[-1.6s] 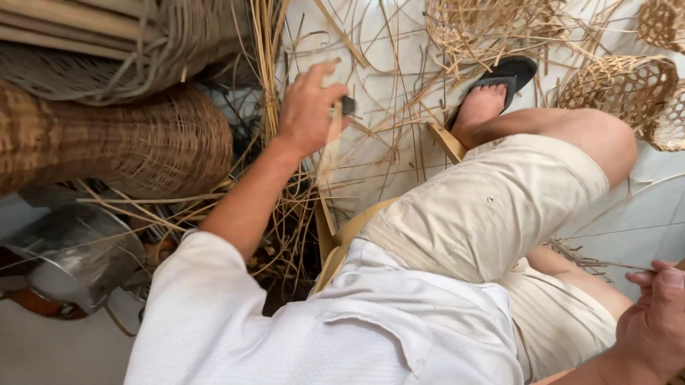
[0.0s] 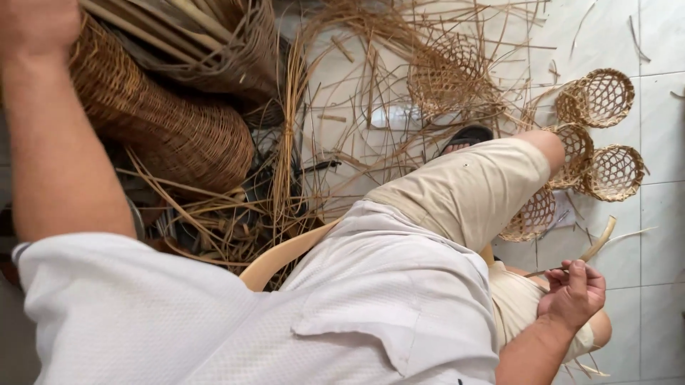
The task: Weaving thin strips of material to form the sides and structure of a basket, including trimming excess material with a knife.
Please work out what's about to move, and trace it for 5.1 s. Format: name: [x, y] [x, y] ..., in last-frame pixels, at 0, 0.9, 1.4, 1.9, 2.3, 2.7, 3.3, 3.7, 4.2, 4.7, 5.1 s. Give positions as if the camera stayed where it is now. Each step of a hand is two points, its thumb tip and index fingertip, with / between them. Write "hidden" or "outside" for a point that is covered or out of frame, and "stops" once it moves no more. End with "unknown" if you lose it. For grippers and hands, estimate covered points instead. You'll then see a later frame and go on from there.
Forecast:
single curved rattan strip: [573, 265] [543, 254] [540, 259] [537, 266] [532, 257] [531, 258] [524, 249] [526, 251] [524, 250] [525, 246] [533, 240]
right hand: [582, 265]/[585, 267] [556, 252]/[557, 255] [552, 251]/[550, 256] [552, 257]/[550, 259] [549, 251]/[546, 255] [543, 251]/[544, 254] [536, 239]/[539, 244] [538, 242]/[542, 247] [535, 243]/[540, 247] [537, 239]/[540, 240] [547, 235]/[543, 235]

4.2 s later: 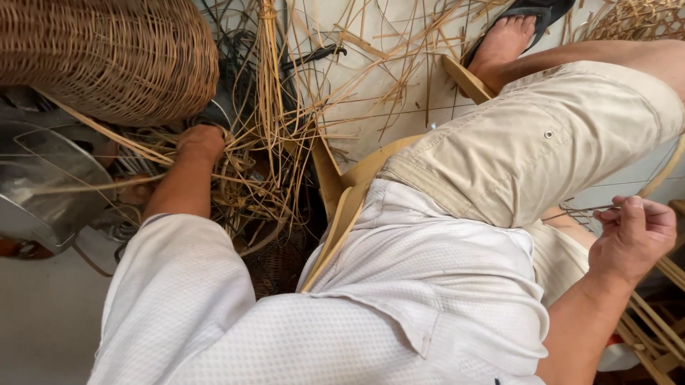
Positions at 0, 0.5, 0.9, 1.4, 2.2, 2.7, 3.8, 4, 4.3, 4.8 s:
coiled bundle of rattan strip: hidden hidden hidden [196, 134] [216, 111] [218, 85] [218, 88] [220, 87] [230, 112] [228, 134]
single curved rattan strip: [614, 206] [616, 201] [633, 195] [638, 189] [659, 199] [653, 202] [660, 213] [655, 205] [666, 203] [683, 182]
left hand: [210, 146]/[207, 146] [210, 152]/[207, 144] [205, 145]/[211, 133] [182, 159]/[188, 156] [208, 131]/[211, 128] [216, 95]/[210, 103] [182, 76]/[179, 78] [203, 87]/[199, 86] [242, 110]/[215, 119] [233, 156]/[225, 151]
right hand: [635, 200]/[640, 207] [640, 195]/[644, 197] [659, 192]/[652, 192] [665, 184]/[657, 184] outside/[684, 197] [683, 196]/[676, 199] outside outside outside outside

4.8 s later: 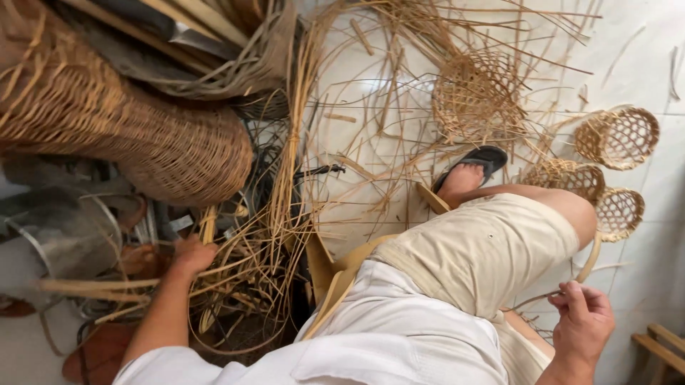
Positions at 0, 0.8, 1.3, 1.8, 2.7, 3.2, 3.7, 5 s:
coiled bundle of rattan strip: [209, 227] [202, 189] [220, 189] [202, 198] [190, 108] hidden hidden outside
single curved rattan strip: [563, 290] [552, 304] [550, 305] [557, 308] [606, 336] [623, 356] [668, 384] outside
left hand: [209, 247]/[201, 242] [179, 214]/[187, 200] [225, 208]/[207, 217] [202, 210]/[181, 217] [147, 77]/[140, 83] unknown
right hand: [576, 285]/[577, 288] [569, 299]/[574, 302] [570, 301]/[575, 304] [576, 304]/[579, 309] [626, 334]/[618, 332] [647, 361]/[643, 362] outside outside

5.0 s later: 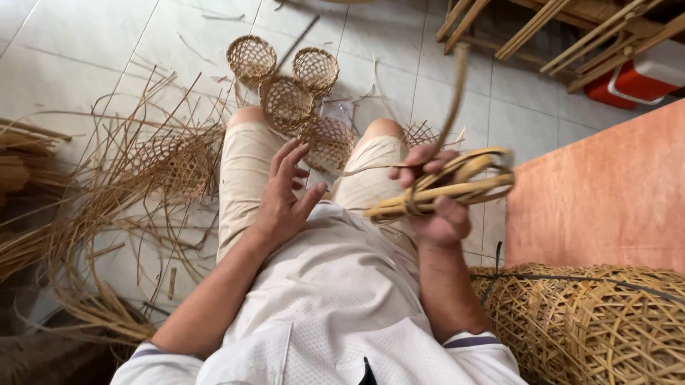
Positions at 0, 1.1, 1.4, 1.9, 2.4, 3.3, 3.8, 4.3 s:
coiled bundle of rattan strip: [444, 187] [433, 61] [420, 30] outside [408, 6] [362, 26] [333, 51] [339, 52]
single curved rattan strip: [412, 165] [373, 79] [357, 85] [356, 131] [331, 156] [320, 95] stops
left hand: [325, 185]/[308, 146] [286, 108]/[285, 99] [302, 107]/[300, 107] [339, 119]/[336, 120] [330, 136]/[331, 137] [320, 18]/[328, 12] [315, 42]/[313, 34] [312, 41]/[313, 38]
right hand: [439, 201]/[431, 167] [449, 48]/[434, 34] [428, 14]/[418, 12] outside [412, 2]/outside [382, 8]/[344, 8] [355, 44]/[320, 49] [367, 45]/[335, 47]

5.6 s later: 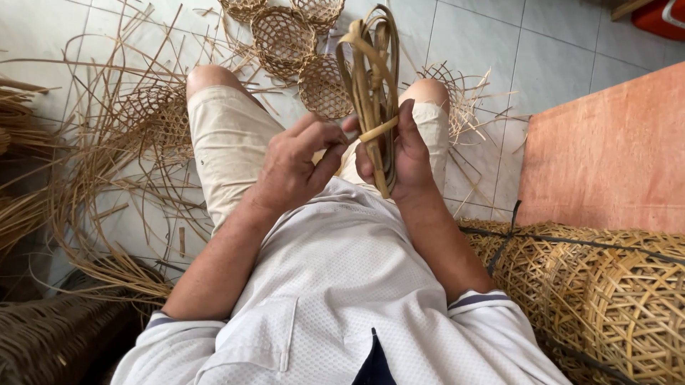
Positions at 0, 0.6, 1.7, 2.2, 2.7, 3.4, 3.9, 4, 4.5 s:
coiled bundle of rattan strip: [374, 102] [350, 113] [331, 105] [365, 92] [324, 137] [420, 66] [385, 70] [373, 74] [464, 51]
left hand: [344, 147]/[345, 141] [347, 138]/[343, 127] [348, 140]/[347, 134] [303, 124]/[292, 123] [260, 34]/[256, 18] [268, 173]/[286, 160] [316, 97]/[293, 42] [321, 96]/[304, 47] [316, 122]/[326, 122]
right hand: [417, 103]/[360, 113] [358, 154]/[359, 104] [347, 144]/[378, 89] [390, 121]/[372, 95] [352, 167]/[339, 126] [441, 110]/[423, 100] [399, 118]/[385, 105] [396, 129]/[378, 110] [471, 66]/[453, 70]

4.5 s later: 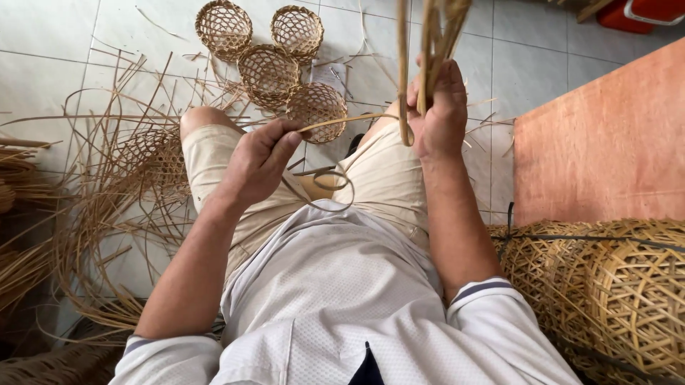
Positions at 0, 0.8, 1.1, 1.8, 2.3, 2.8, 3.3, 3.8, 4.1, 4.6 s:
coiled bundle of rattan strip: [430, 59] [324, 134] [322, 165] [360, 90] [397, 150] [427, 70] [406, 100] [433, 73] [456, 64] [389, 82]
left hand: [298, 137]/[309, 137] [289, 128]/[286, 117] [278, 137]/[280, 128] [316, 193]/[325, 171] [226, 88]/[229, 83] [326, 153]/[318, 151] [297, 119]/[290, 123] [305, 172]/[310, 162] [289, 169]/[287, 165] [314, 170]/[309, 176]
right hand: [439, 72]/[424, 77] [407, 91]/[406, 56] [359, 115]/[362, 107] [375, 70]/[376, 68] [350, 180]/[341, 184] [354, 141]/[343, 136] [338, 165]/[354, 168] [383, 125]/[382, 124] [370, 160]/[372, 149] [346, 137]/[347, 138]

